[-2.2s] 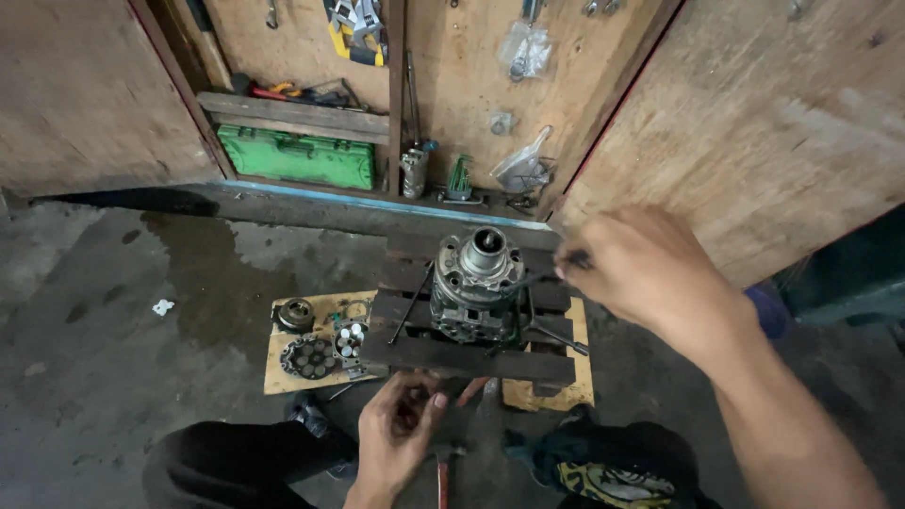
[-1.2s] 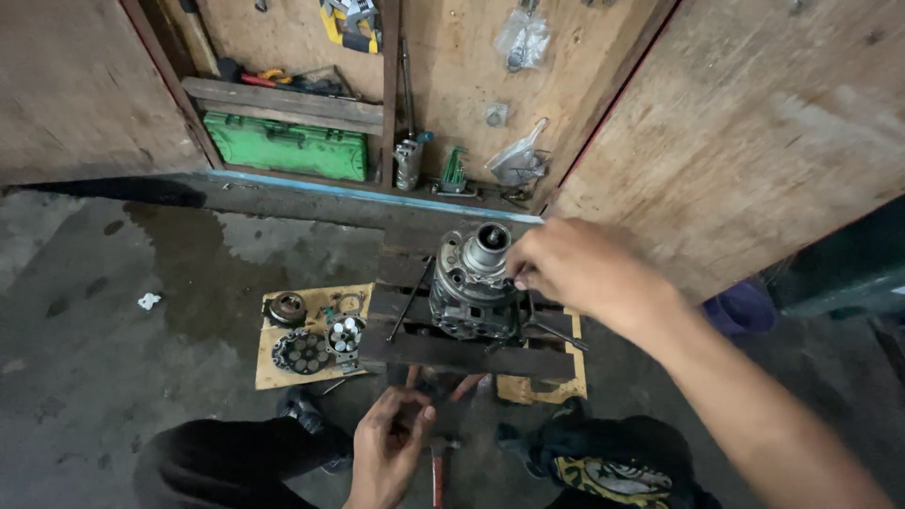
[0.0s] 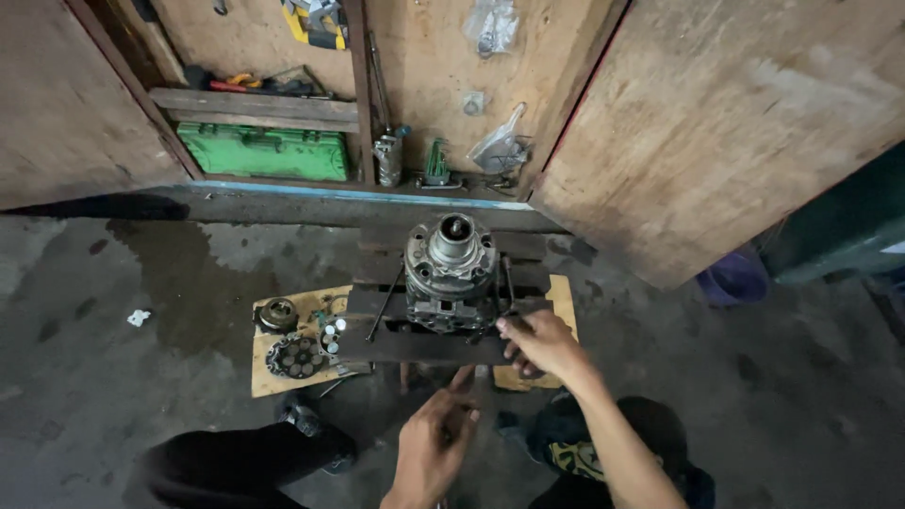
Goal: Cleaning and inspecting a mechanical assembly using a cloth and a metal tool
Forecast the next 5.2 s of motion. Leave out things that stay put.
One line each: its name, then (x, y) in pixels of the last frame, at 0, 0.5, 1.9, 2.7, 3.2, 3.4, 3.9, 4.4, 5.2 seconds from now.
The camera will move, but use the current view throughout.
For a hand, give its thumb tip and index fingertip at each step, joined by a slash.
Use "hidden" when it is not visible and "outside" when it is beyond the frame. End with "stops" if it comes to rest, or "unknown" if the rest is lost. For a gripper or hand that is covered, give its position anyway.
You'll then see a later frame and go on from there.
long steel bolt: (499, 300) (512, 303) (597, 382) (635, 401) (646, 419) (641, 435) (629, 433) (634, 442) hidden
dark teal cloth with yellow print: (587, 452) (587, 452) (615, 453) (589, 412) (698, 412) (823, 420) hidden hidden hidden
left hand: (471, 421)/(475, 410) (478, 423)/(480, 413) (524, 399)/(543, 406) (565, 452)/(568, 434) (576, 465)/(578, 473) (571, 466)/(560, 501) (554, 452)/(569, 474) (553, 477)/(549, 499) unknown
right hand: (504, 327)/(506, 341) (520, 340)/(510, 346) (638, 469)/(639, 450) (576, 448)/(579, 411) (675, 425)/(669, 410) (694, 418)/(679, 394) (694, 405)/(681, 382) (700, 414)/(675, 386) unknown

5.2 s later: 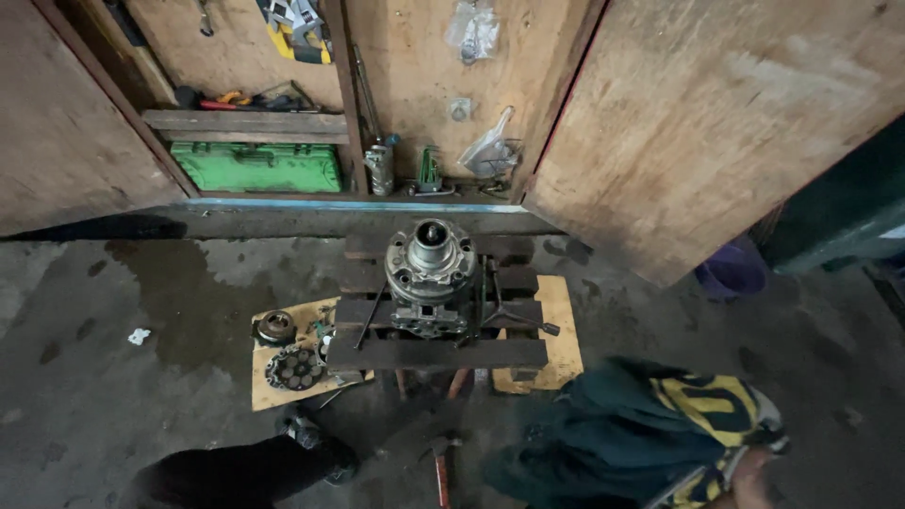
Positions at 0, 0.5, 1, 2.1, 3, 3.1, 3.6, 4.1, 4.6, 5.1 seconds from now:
long steel bolt: hidden hidden (464, 383) (486, 383) (545, 223) (543, 222) (496, 199) (469, 230) (466, 242) (471, 240)

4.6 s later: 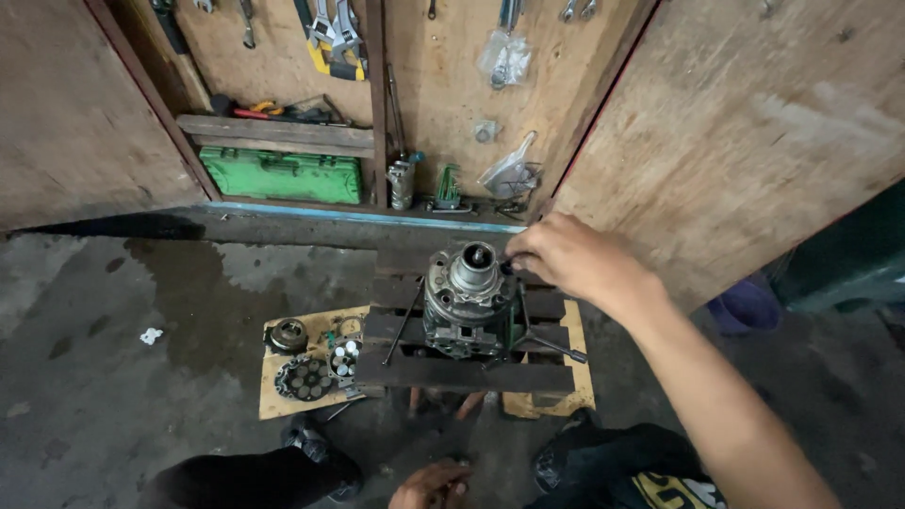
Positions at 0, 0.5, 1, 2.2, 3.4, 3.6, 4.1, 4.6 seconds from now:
long steel bolt: (404, 322) (404, 322) (404, 322) (404, 322) (364, 352) (381, 395) (444, 402) (468, 414)
left hand: (461, 486)/(467, 477) (460, 483)/(467, 476) (450, 487)/(462, 477) (392, 369)/(379, 349) (326, 406)/(337, 400) (342, 439)/(362, 436) (385, 450)/(406, 451) (406, 450)/(419, 463)
right hand: (531, 266)/(513, 255) (527, 264)/(517, 249) (523, 262)/(522, 255) (617, 416)/(611, 425) (503, 455)/(491, 436) (458, 393)/(449, 355) (465, 384)/(455, 367) (512, 379)/(507, 368)

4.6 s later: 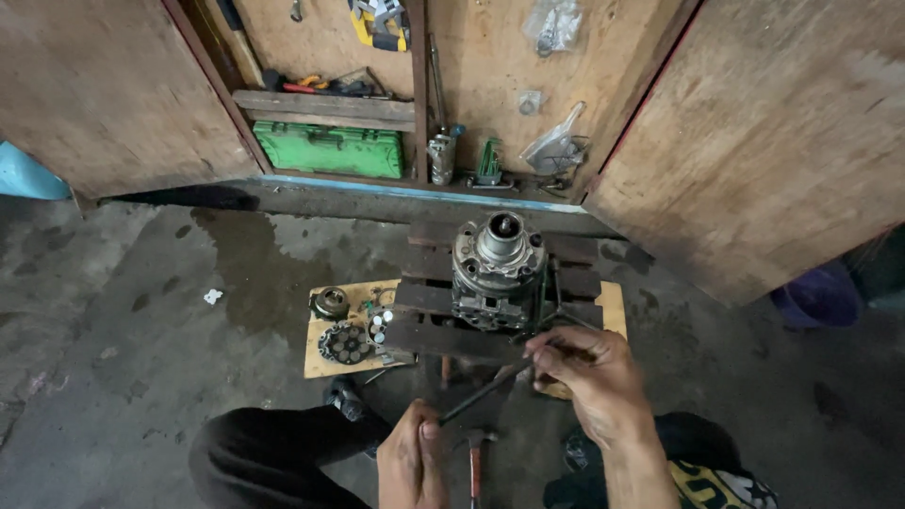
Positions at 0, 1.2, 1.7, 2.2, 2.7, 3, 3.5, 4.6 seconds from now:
long steel bolt: (488, 389) (528, 408) (521, 395) (469, 386) (480, 387) (488, 387) (487, 391) (486, 394)
Y-shaped socket wrench: (559, 311) (559, 311) (559, 311) (563, 316) (560, 316) (559, 318) (567, 328) (605, 334)
left hand: (429, 421)/(442, 434) (431, 424)/(445, 433) (471, 427)/(482, 433) (440, 429)/(450, 434) (447, 434)/(459, 438) (454, 433)/(466, 437) (454, 439)/(466, 440) (454, 439)/(464, 444)
right hand: (537, 357)/(533, 346) (589, 409)/(576, 372) (584, 378)/(568, 347) (586, 335)/(581, 315) (574, 335)/(576, 315) (571, 337)/(576, 316) (591, 344)/(591, 330) (620, 342)/(622, 330)

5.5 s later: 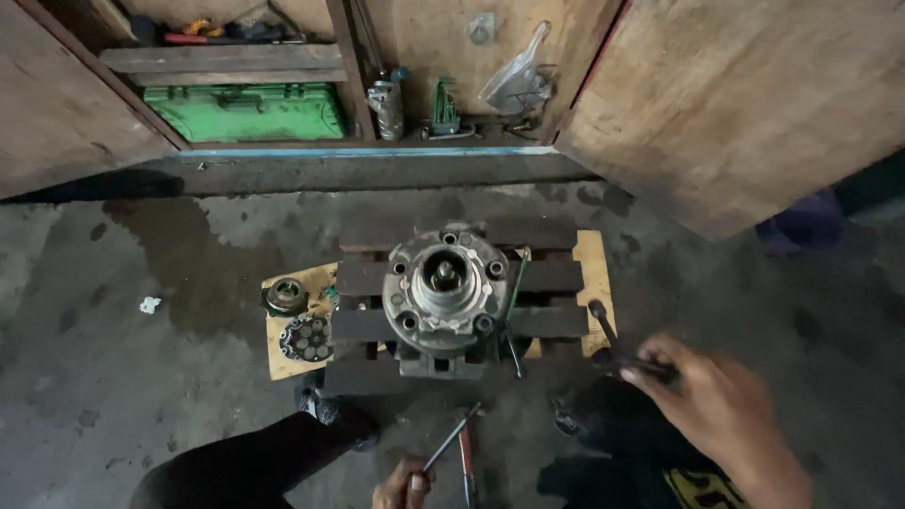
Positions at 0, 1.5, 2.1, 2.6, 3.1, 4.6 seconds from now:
long steel bolt: (451, 438) (515, 426) (523, 436) (487, 412) (479, 409) (559, 436)
dark teal cloth with yellow print: (662, 484) (662, 484) (662, 484) (662, 484) (662, 484) (647, 468)
Y-shaped socket wrench: (622, 359) (709, 401) (759, 412) (616, 322) (551, 309) (546, 323)
left hand: (418, 472)/(429, 477) (464, 472)/(477, 473) (463, 487)/(483, 494) (443, 464)/(469, 481) (435, 453)/(445, 484) (454, 459)/(481, 413)
right hand: (638, 381)/(651, 368) (672, 396)/(672, 386) (742, 397)/(750, 385) (611, 323)/(615, 320) (558, 310)/(555, 297) (668, 469)/(676, 442)

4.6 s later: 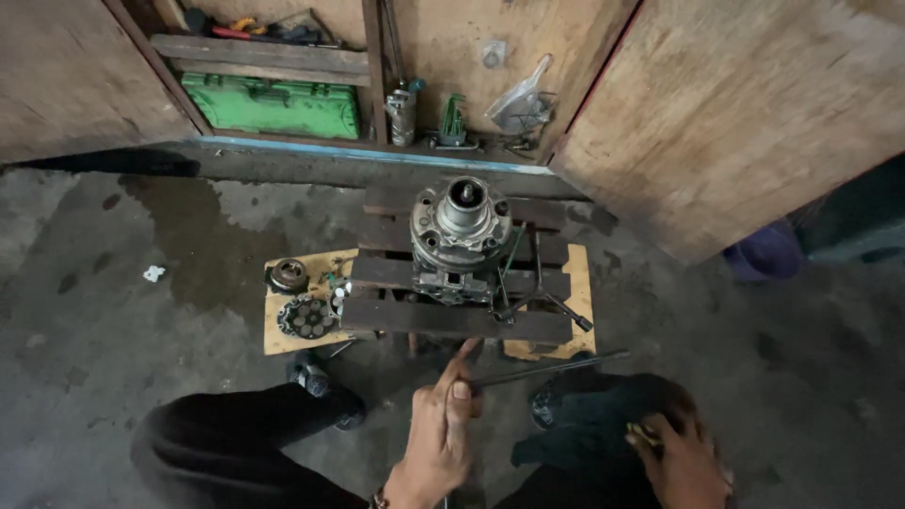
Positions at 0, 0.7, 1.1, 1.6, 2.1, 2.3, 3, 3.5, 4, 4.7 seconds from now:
long steel bolt: (546, 369) (587, 374) (607, 377) (606, 385) (580, 401) (574, 399) (569, 403) (568, 426) (566, 420) (550, 409)
dark teal cloth with yellow print: (622, 450) (536, 423) (545, 440) (550, 434) (583, 407) (577, 406) (575, 409) stops
left hand: (460, 378)/(481, 356) (529, 410)/(522, 407) (533, 428)/(529, 413) (522, 434)/(526, 469) (520, 431)/(517, 428) (528, 432)/(525, 423) (521, 433)/(516, 434) (518, 436)/(523, 449) (509, 431)/(505, 462) (518, 432)/(510, 439)
right hand: (640, 450)/(649, 427) (547, 436)/(566, 402) (549, 421)/(544, 398) (558, 429)/(552, 401) (639, 376)/(614, 372) (629, 378)/(605, 385) (646, 374)/(620, 375) (660, 388)/(627, 379) (645, 387)/(626, 372) (633, 373)/(621, 381)

